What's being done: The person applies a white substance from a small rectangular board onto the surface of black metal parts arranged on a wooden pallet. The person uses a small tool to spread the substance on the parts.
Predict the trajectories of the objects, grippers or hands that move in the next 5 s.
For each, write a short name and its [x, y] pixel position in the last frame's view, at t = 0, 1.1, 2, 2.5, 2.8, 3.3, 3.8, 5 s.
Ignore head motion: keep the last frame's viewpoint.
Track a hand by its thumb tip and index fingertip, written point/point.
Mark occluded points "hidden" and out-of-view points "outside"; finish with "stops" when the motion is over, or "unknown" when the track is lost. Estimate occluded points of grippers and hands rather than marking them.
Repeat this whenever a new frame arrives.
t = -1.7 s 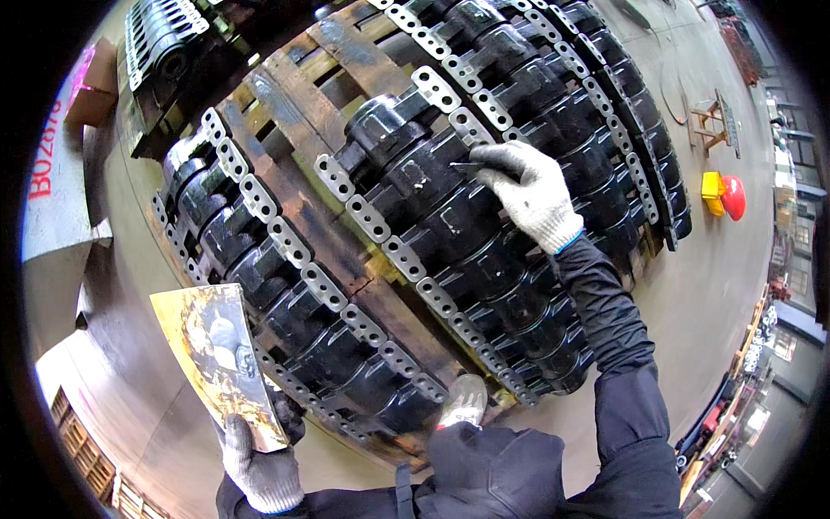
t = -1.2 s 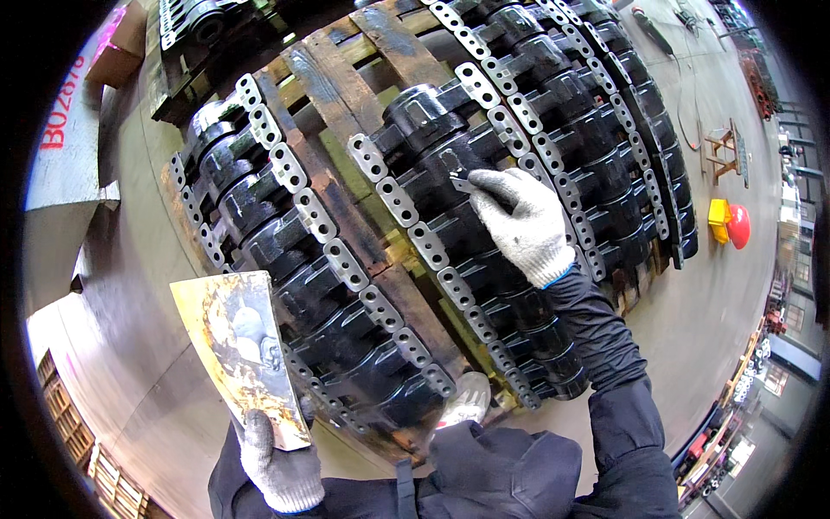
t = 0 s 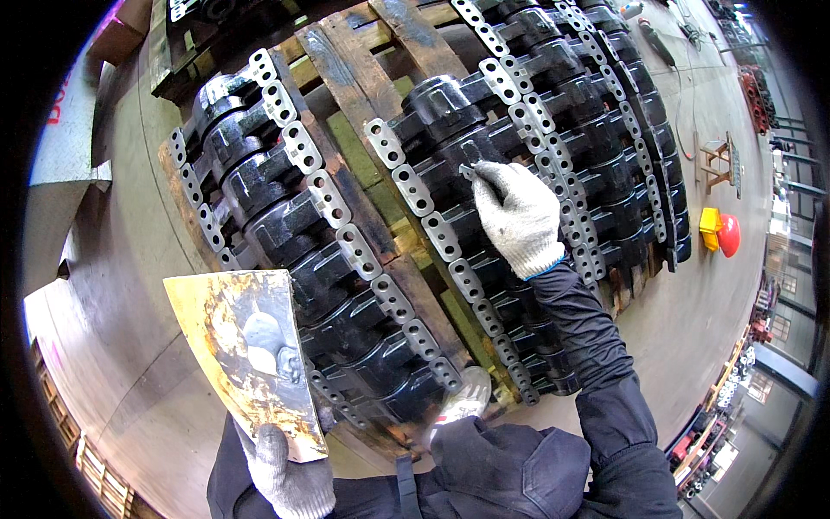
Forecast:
right hand: [481, 181]/[483, 167] [476, 174]/[478, 162] [480, 166]/[481, 157] [482, 175]/[476, 157] [480, 179]/[474, 161] [479, 165]/[482, 161] [482, 168]/[483, 166] [476, 164]/[478, 152]

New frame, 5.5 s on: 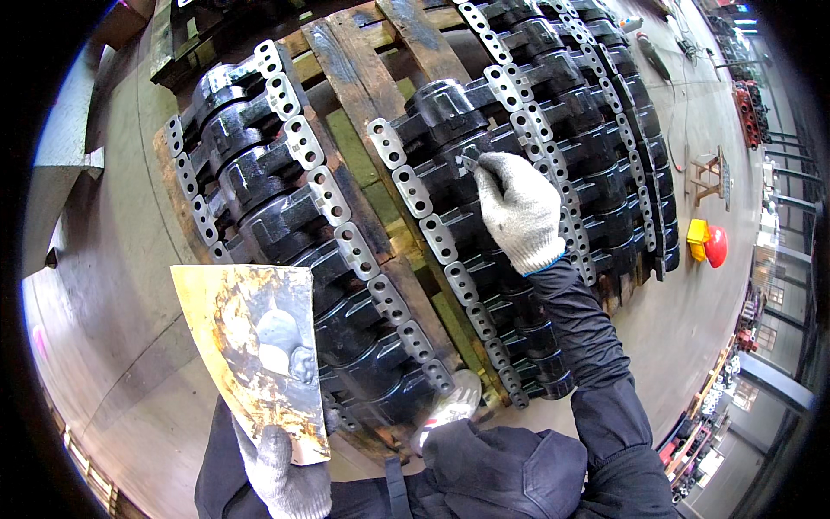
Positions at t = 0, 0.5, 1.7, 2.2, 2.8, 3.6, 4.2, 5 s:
small metal blade: [469, 163] [471, 170] [471, 184] [471, 182] stops
right hand: [482, 173]/[485, 162] [485, 178]/[488, 167] [485, 189]/[486, 182] [485, 185]/[488, 179] [494, 200]/[484, 182] [488, 200]/[481, 188] [472, 188]/[473, 176] [481, 186]/[482, 174]

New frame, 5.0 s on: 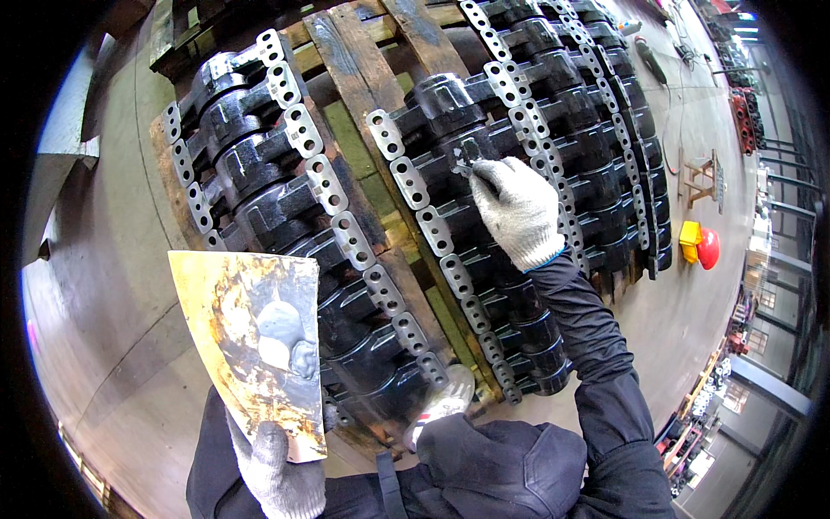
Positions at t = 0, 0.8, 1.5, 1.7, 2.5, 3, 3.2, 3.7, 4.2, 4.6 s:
small metal blade: [463, 170] [460, 173] [470, 167] [464, 171] [468, 164] [464, 162] [460, 156] [462, 154] [516, 159] [500, 156]
right hand: [476, 178]/[477, 167] [469, 182]/[471, 170] [480, 177]/[483, 166] [476, 179]/[479, 166] [480, 169]/[484, 162] [476, 167]/[479, 159] [467, 163]/[471, 155] [471, 160]/[475, 152] [523, 169]/[529, 158] [509, 167]/[515, 154]

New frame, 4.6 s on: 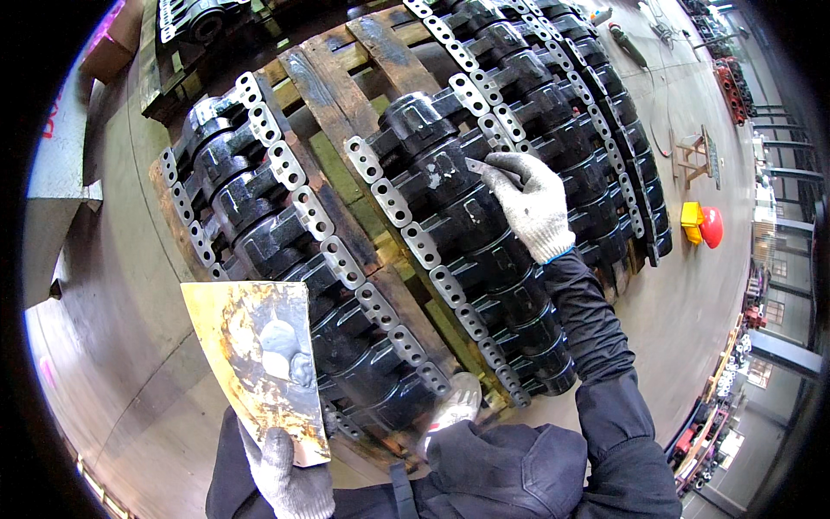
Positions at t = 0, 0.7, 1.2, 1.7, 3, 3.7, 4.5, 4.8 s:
small metal blade: [475, 166] [454, 178] [443, 177] [448, 172] [440, 178] [436, 185] [431, 172] [435, 195]
right hand: [485, 175]/[490, 162] [464, 184]/[469, 174] [456, 182]/[459, 174] [459, 177]/[463, 169] [451, 183]/[453, 177] [445, 190]/[448, 184] [439, 174]/[441, 168] [449, 201]/[450, 189]

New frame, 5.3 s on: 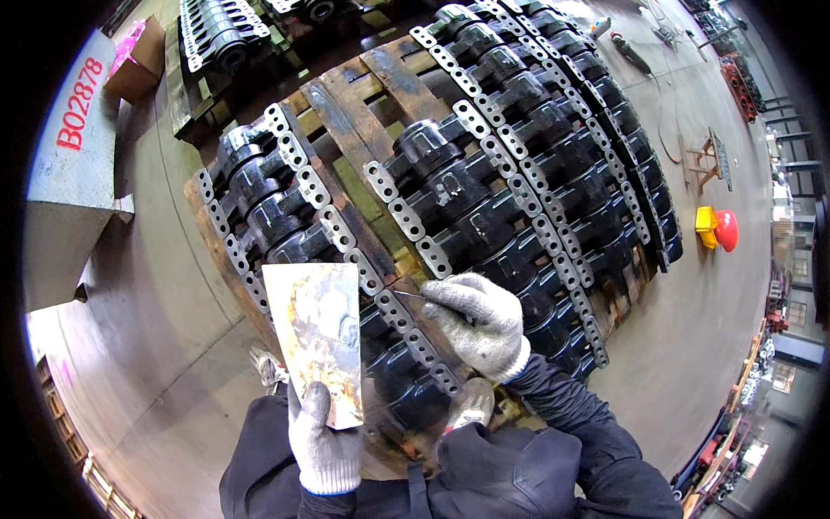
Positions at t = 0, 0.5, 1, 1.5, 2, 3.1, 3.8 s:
putty-stained yellow mixing board: [318, 337] [340, 312] [351, 316] [329, 310] [332, 314] [326, 314] [322, 315]
small metal blade: [409, 295] [409, 278] [396, 283] [399, 303] [389, 311] [385, 308] [378, 316]
left hand: [309, 387]/[303, 352] [307, 350]/[333, 323] [318, 352]/[341, 324] [307, 358]/[318, 323] [306, 360]/[323, 329] [314, 366]/[306, 334] [309, 368]/[303, 339]
right hand: [428, 314]/[428, 290] [428, 300]/[425, 277] [417, 309]/[411, 285] [418, 300]/[406, 300] [404, 304]/[396, 311] [410, 331]/[405, 303] [401, 335]/[399, 312]

